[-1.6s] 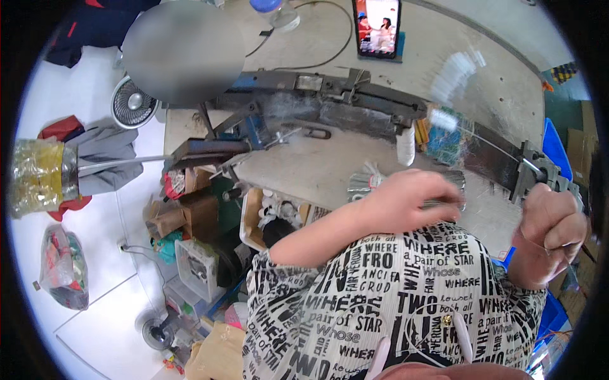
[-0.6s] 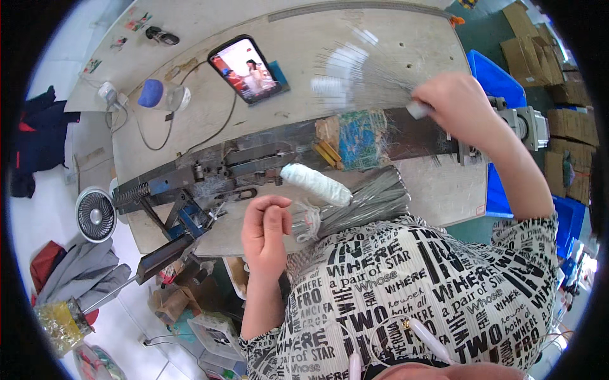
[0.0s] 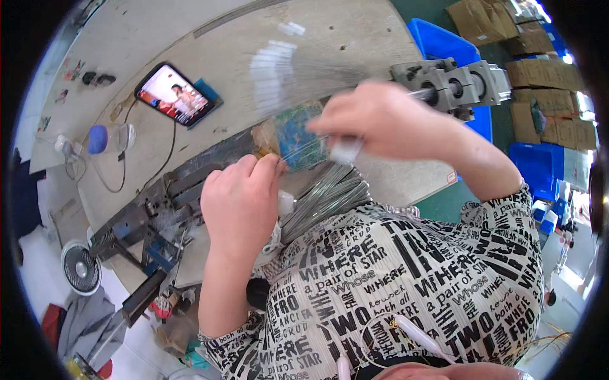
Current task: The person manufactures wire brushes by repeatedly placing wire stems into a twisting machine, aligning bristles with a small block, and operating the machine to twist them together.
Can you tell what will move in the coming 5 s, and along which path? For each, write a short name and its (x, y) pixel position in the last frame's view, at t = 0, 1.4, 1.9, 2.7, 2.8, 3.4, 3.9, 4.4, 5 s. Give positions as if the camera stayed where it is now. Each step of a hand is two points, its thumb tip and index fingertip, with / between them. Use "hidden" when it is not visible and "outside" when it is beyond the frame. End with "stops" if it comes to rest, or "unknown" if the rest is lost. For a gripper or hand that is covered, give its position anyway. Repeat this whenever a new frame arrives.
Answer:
flat metal plate: (346, 149) (296, 144) (333, 75) (308, 104) (291, 120) (288, 125) (294, 109) (292, 138) (266, 149)
small yellow grooved block: (265, 152) (281, 149) (292, 104) (266, 124) (266, 135) (262, 145) (257, 150) (255, 150) (252, 151)
wire brush stem: (319, 141) (318, 126) stops
tuft of white bristles: hidden (185, 238) (323, 162) (260, 141) (255, 151) (250, 153) stops
left hand: (279, 165)/(273, 161) (188, 242)/(196, 236) (313, 173)/(319, 171) (276, 148)/(288, 141) (274, 158)/(288, 151) (261, 155)/(278, 150) (221, 160)/(271, 134) (222, 161)/(269, 132) (220, 161)/(266, 132)
right hand: (345, 128)/(322, 120) (302, 144)/(296, 130) (316, 112)/(300, 99) (289, 123)/(275, 109) (290, 125)/(275, 114) (285, 129)/(275, 119) (301, 124)/(284, 112) (315, 133)/(302, 129) (303, 136)/(291, 134)

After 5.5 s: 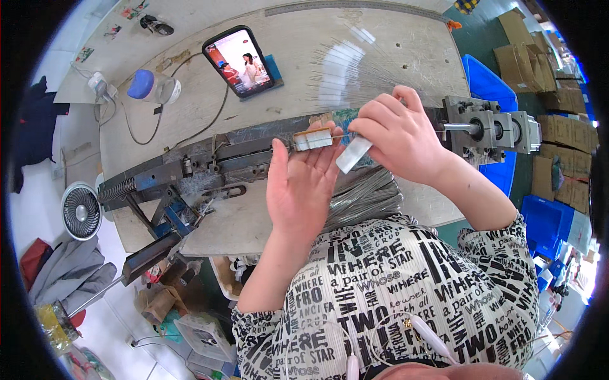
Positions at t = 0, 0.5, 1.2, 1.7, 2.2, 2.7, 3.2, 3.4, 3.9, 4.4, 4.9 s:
flat metal plate: (354, 154) (422, 165) (408, 183) (505, 192) (313, 169) (402, 106) (418, 124) (333, 179) (319, 158) (376, 188) (352, 140)
small yellow grooved block: (313, 139) (324, 144) (328, 142) (328, 142) (328, 142) (328, 142) (328, 142) (328, 142) (328, 142) (328, 142) (339, 134)
white wrapped clamp lever: (298, 172) (298, 172) (298, 172) (298, 172) (298, 172) (298, 172) (298, 172) (298, 172) (317, 184) (299, 177) (299, 177)
wire brush stem: (366, 132) (366, 132) (366, 132) (366, 132) (366, 132) (368, 91) hidden hidden hidden hidden hidden
wire brush stem: hidden hidden hidden hidden hidden hidden (389, 137) (381, 142) (375, 133) (370, 133) (370, 133)
tuft of white bristles: (312, 142) (329, 140) (329, 140) (329, 140) (329, 140) (339, 84) hidden hidden hidden hidden hidden
left hand: (270, 138)/(323, 124) (295, 146)/(317, 137) (170, 275)/(178, 271) (344, 216)/(334, 179) (275, 201)/(294, 198) (285, 192)/(291, 188) (338, 151)/(329, 150) (299, 172)/(295, 163) (326, 174)/(329, 157) (239, 204)/(244, 199) (208, 218)/(216, 214)
right hand: (368, 139)/(363, 131) (414, 173)/(401, 157) (397, 189)/(402, 182) (467, 164)/(467, 162) (325, 179)/(326, 174) (416, 105)/(413, 100) (412, 118)/(398, 102) (344, 161)/(337, 155) (324, 150)/(318, 145) (361, 172)/(341, 159) (361, 141)/(349, 124)

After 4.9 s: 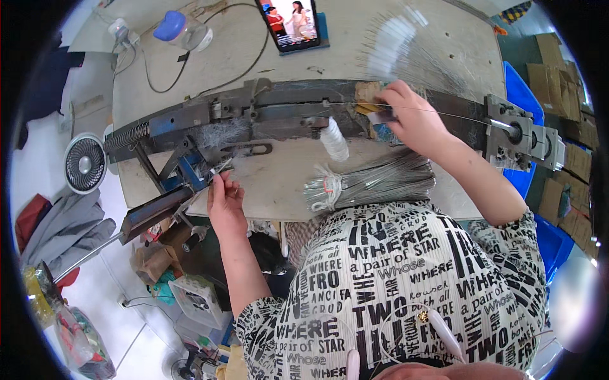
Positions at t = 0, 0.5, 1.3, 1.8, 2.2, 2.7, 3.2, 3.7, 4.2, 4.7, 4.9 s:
flat metal plate: (382, 117) (428, 81) (391, 88) (397, 107) (360, 109) (373, 113) (438, 168) (428, 171) (431, 177) (534, 168) (555, 253)
small yellow grooved block: (368, 108) (385, 92) (356, 108) (359, 108) (352, 106) (353, 105) (349, 111) (353, 115) stops
tuft of white bristles: (218, 171) (251, 153) (356, 107) (362, 107) (356, 106) (356, 105) (359, 107) (372, 106) stops
left hand: (216, 180)/(224, 176) (411, 131)/(410, 137) (315, 99)/(369, 98) (312, 100)/(368, 95) (307, 100)/(362, 93) (309, 98)/(363, 93) (315, 98)/(356, 98) (203, 216)/(212, 205) (177, 234)/(187, 230) (350, 187)/(337, 155) (397, 194)/(401, 158)
right hand: (391, 119)/(381, 99) (407, 99)/(391, 79) (403, 104)/(391, 88) (417, 117)/(406, 102) (396, 120)/(391, 113) (403, 111)/(400, 103) (440, 148)/(431, 127) (419, 178)/(424, 170) (419, 178)/(424, 175) (513, 154)/(502, 159) (525, 208)/(499, 194)

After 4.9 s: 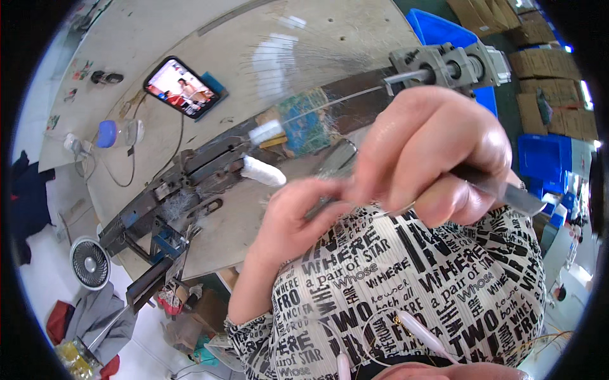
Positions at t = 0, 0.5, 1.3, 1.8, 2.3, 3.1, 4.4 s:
flat metal plate: (504, 192) (323, 153) (354, 39) (268, 160) (265, 151) (307, 141) (280, 145)
small yellow grooved block: (273, 141) (273, 141) (273, 141) hidden hidden (296, 147) (264, 136)
white wrapped clamp lever: (264, 172) (264, 172) (264, 172) (264, 172) (250, 174) (263, 172) (263, 172)
wire brush stem: (321, 107) (324, 120) hidden hidden hidden hidden hidden
wire brush stem: hidden hidden (353, 124) (316, 119) (314, 112) (320, 112) (320, 112)
tuft of white bristles: hidden hidden hidden hidden hidden (193, 235) (244, 140)
left hand: (327, 197)/(315, 164) (233, 206)/(253, 191) (310, 152)/(306, 148) (232, 185)/(225, 176) (283, 167)/(284, 160) (200, 236)/(205, 231) (229, 150)/(271, 121)
right hand: (416, 162)/(379, 162) (314, 150)/(311, 141) (341, 41)/(325, 32) (278, 155)/(267, 147) (268, 145)/(260, 140) (317, 135)/(307, 128) (306, 142)/(289, 136)

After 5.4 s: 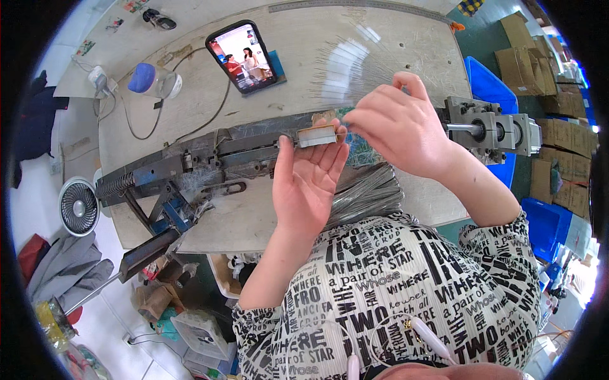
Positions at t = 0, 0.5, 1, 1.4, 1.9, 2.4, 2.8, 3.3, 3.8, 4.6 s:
flat metal plate: (328, 136) (370, 152) (406, 183) (406, 181) (425, 180) (511, 215) (364, 172) (404, 101) (453, 181) (470, 130)
small yellow grooved block: (317, 135) (319, 137) (328, 141) stops
wire brush stem: (367, 130) (367, 130) (367, 130) (367, 130) (367, 130) (367, 130) (367, 130) (373, 92) hidden hidden
wire brush stem: hidden hidden hidden hidden hidden hidden hidden hidden (399, 173) (372, 114)
tuft of white bristles: (317, 138) (328, 135) (339, 136) (339, 136) (339, 136) (339, 136) (339, 136) (341, 86) hidden hidden
left hand: (276, 136)/(325, 123) (281, 131)/(323, 124) (225, 225)/(237, 210) (164, 274)/(170, 269) (295, 212)/(294, 198) (353, 209)/(351, 184) (287, 192)/(296, 186) (316, 205)/(320, 202) (339, 210)/(334, 201) (300, 136)/(299, 138)
right hand: (364, 130)/(358, 126) (381, 145)/(371, 133) (404, 189)/(401, 182) (403, 188)/(400, 180) (411, 178)/(412, 179) (435, 182)/(422, 166) (354, 173)/(350, 162) (420, 101)/(412, 91) (428, 173)/(431, 166) (447, 110)/(442, 92)

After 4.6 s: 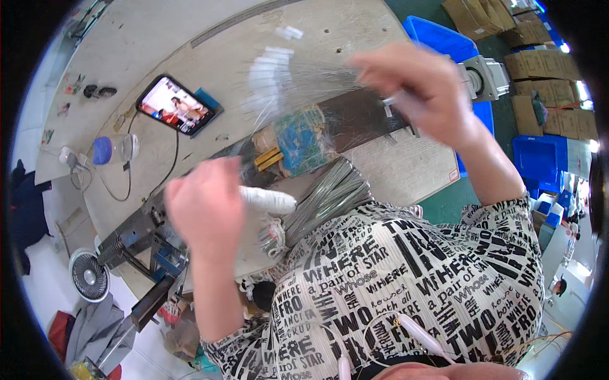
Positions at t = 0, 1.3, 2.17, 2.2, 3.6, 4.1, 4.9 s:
flat metal plate: (409, 103) (265, 168) (293, 147) (294, 148) (274, 176) (274, 160) (272, 157)
small yellow grooved block: (268, 159) hidden (282, 148) (284, 148) (271, 157) stops
white wrapped clamp lever: (265, 199) (271, 200) (271, 184) (271, 184) hidden hidden hidden
wire brush stem: (295, 123) (310, 138) (306, 143) stops
tuft of white bristles: hidden hidden (196, 244) (195, 243) (270, 161) stops
left hand: (240, 165)/(239, 167) (277, 192)/(280, 172) (197, 250)/(203, 244) (196, 251)/(202, 245) (233, 172)/(277, 139) (229, 171)/(272, 139) (228, 170)/(271, 139)
right hand: (378, 88)/(362, 72) (275, 158)/(259, 157) (311, 141)/(287, 129) (311, 145)/(291, 134) (314, 157)/(294, 151) (317, 145)/(304, 142) (313, 149)/(303, 148)

